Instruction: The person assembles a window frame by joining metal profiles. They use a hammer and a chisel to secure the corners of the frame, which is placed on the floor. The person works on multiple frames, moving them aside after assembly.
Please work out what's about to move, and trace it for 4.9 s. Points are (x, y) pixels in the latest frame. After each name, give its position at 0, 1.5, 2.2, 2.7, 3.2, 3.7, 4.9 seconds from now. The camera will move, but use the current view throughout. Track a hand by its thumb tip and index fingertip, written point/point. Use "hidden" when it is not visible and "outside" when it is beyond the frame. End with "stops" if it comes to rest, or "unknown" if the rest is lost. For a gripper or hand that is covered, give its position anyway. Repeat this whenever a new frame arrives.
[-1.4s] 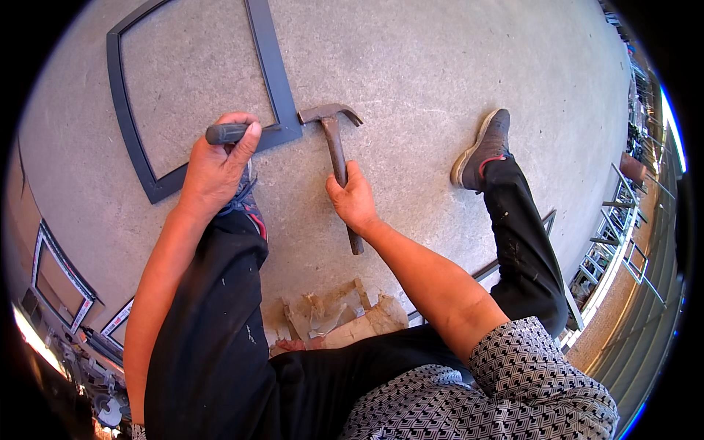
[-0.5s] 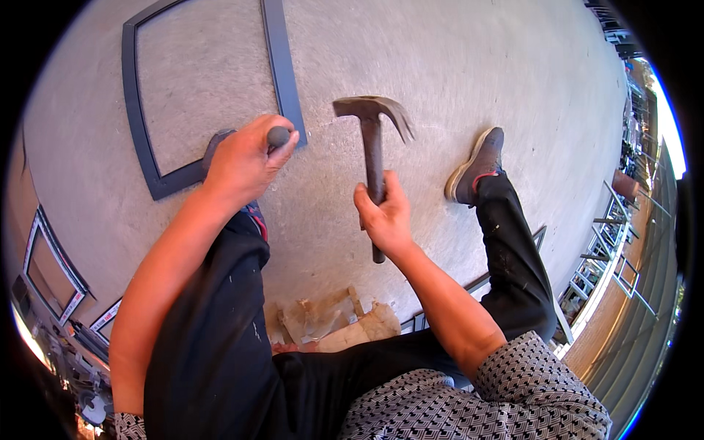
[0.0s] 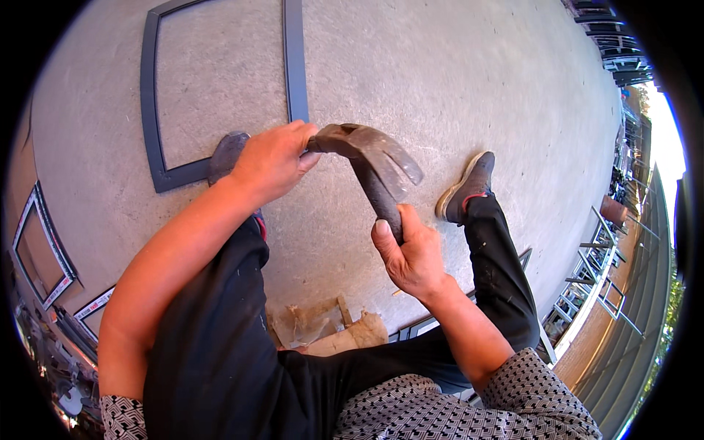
claw hammer: (375, 187) (393, 174) (382, 180) (403, 169) (397, 167) (395, 162) (400, 158)
black-handled chisel: (311, 143) (270, 131) (301, 141) (272, 121) (276, 121) (290, 123) (278, 112)
left hand: (314, 153)/(311, 145) (290, 133)/(283, 137) (310, 150)/(298, 147) (292, 122)/(285, 129) (297, 123)/(288, 130) (308, 129)/(295, 135) (299, 113)/(288, 124)
right hand: (376, 225)/(388, 216) (387, 216)/(395, 225) (377, 229)/(392, 225) (395, 215)/(402, 221) (391, 215)/(398, 221) (392, 211)/(399, 217) (394, 204)/(403, 215)

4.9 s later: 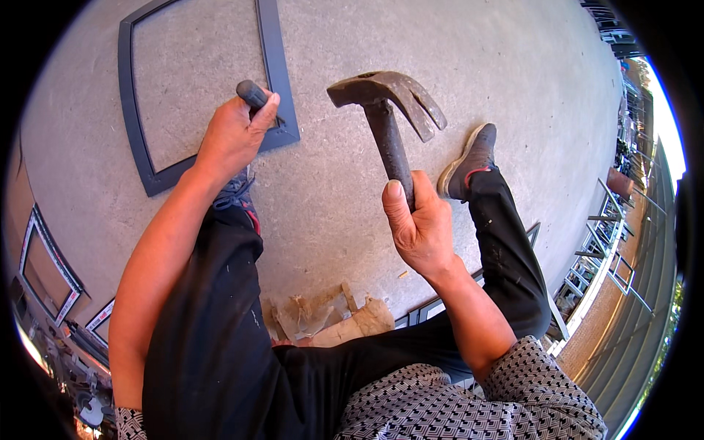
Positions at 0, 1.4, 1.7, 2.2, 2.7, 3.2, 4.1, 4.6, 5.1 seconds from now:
claw hammer: (386, 135) (376, 124) (368, 144) (368, 153) (374, 186) (351, 169) stops
black-handled chisel: (257, 100) (273, 107) (289, 109) (169, 103) (142, 196) (157, 193) (134, 164) (126, 155) (90, 165)
dark gray metal window frame: (201, 77) (201, 77) (201, 77) (201, 77) (201, 77) (199, 75) (185, 49) (171, 46) (194, 52)
left hand: (278, 99)/(269, 112) (290, 110)/(278, 118) (302, 114)/(286, 118) (180, 90)/(191, 98) (148, 175)/(152, 193) (165, 169)/(172, 186) (142, 139)/(149, 151) (131, 120)/(143, 125) (95, 140)/(112, 141)
right hand: (384, 186)/(397, 196) (379, 183)/(391, 188) (373, 202)/(390, 198) (371, 174)/(378, 195) (364, 200)/(371, 212) (313, 134)/(325, 136) (268, 71)/(277, 74) (241, 93)/(247, 93) (285, 89)/(287, 94)

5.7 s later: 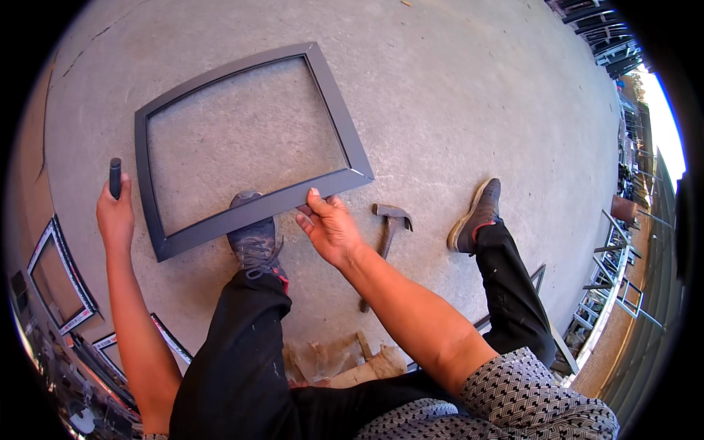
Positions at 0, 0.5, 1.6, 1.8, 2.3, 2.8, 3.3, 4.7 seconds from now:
black-handled chisel: (116, 189) (243, 219) (188, 175) (197, 176) (237, 185) (243, 191) (253, 183) (209, 197)
dark gray metal window frame: (244, 141) (237, 145) (236, 96) (243, 103) (240, 98) (242, 104) (244, 103) (238, 129)
left hand: (129, 175)/(127, 180) (253, 233)/(242, 199) (191, 186)/(191, 159) (199, 188)/(199, 162) (248, 200)/(247, 165) (256, 203)/(256, 170) (264, 196)/(261, 164) (215, 209)/(211, 193)
right hand: (312, 188)/(313, 189) (295, 216)/(292, 224) (315, 123)/(324, 134) (318, 123)/(327, 130) (305, 114)/(311, 123) (326, 108)/(317, 129) (324, 122)/(327, 134) (309, 172)/(337, 159)

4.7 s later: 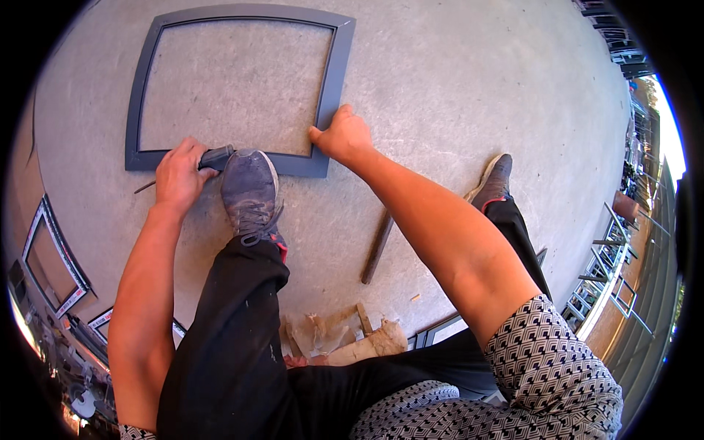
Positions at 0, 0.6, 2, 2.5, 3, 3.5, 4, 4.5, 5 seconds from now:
claw hammer: (385, 229) (385, 229) (385, 229) (391, 219) (386, 218) (357, 212) (351, 216) stops
black-handled chisel: (204, 161) (201, 162) (201, 168) (154, 134) (228, 148) (258, 163) (262, 166) stops
left hand: (210, 173)/(205, 156) (208, 174)/(201, 160) (208, 173)/(200, 155) (174, 120)/(186, 133) (246, 133)/(259, 136) (282, 158)/(274, 161) (287, 163)/(280, 163) stops
right hand: (313, 133)/(344, 120) (310, 139)/(337, 124) (331, 155)/(344, 153) (373, 237)/(389, 238) (364, 239)/(370, 236) (335, 235)/(342, 231) (323, 237)/(330, 234) stops

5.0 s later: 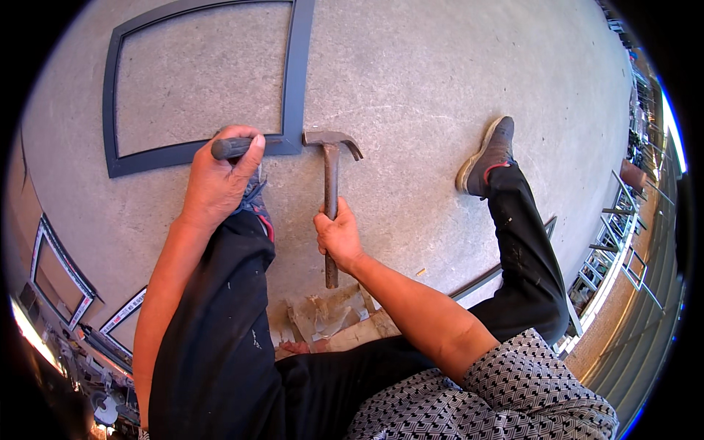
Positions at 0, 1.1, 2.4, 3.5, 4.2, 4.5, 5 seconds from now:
claw hammer: (331, 189) (376, 183) (390, 172) (355, 201) (397, 159) (392, 160) (389, 157)
black-handled chisel: (239, 146) (288, 146) (235, 140) (282, 150) (247, 121) (251, 121) (257, 122)
left hand: (264, 141)/(258, 141) (293, 155)/(286, 145) (256, 134)/(254, 138) (291, 152)/(283, 146) (268, 118)/(263, 125) (273, 120)/(268, 127) (279, 123)/(272, 131)
right hand: (316, 217)/(323, 211) (374, 236)/(388, 214) (391, 221)/(400, 221) (368, 237)/(387, 224) (398, 212)/(408, 217) (395, 214)/(405, 216) (392, 212)/(402, 213)

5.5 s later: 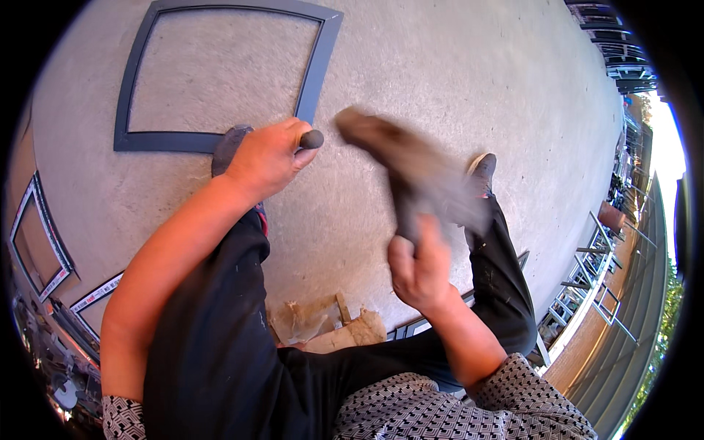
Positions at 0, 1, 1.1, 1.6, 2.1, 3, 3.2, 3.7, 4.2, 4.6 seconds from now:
claw hammer: (405, 187) (394, 169) (392, 169) (390, 164) (428, 182) (378, 203) stops
black-handled chisel: (309, 140) (276, 117) (277, 118) (282, 120) (303, 130) (150, 157) (167, 153) (161, 136) (125, 122) (120, 114)
dark gray metal window frame: (224, 73) (224, 73) (224, 73) (224, 73) (224, 73) (224, 73) (224, 73) (223, 69) (198, 69) (200, 72)
left hand: (313, 148)/(301, 146) (296, 120)/(285, 128) (296, 121)/(286, 128) (302, 125)/(289, 131) (316, 136)/(297, 141) (162, 143)/(162, 157) (181, 134)/(178, 158) (180, 123)/(176, 145) (145, 115)/(135, 134) (137, 116)/(119, 128)
right hand: (389, 238)/(399, 232) (391, 219)/(400, 224) (389, 219)/(399, 225) (388, 218)/(397, 222) (385, 228)/(398, 219) (366, 209)/(370, 223) (362, 216)/(366, 227) stops

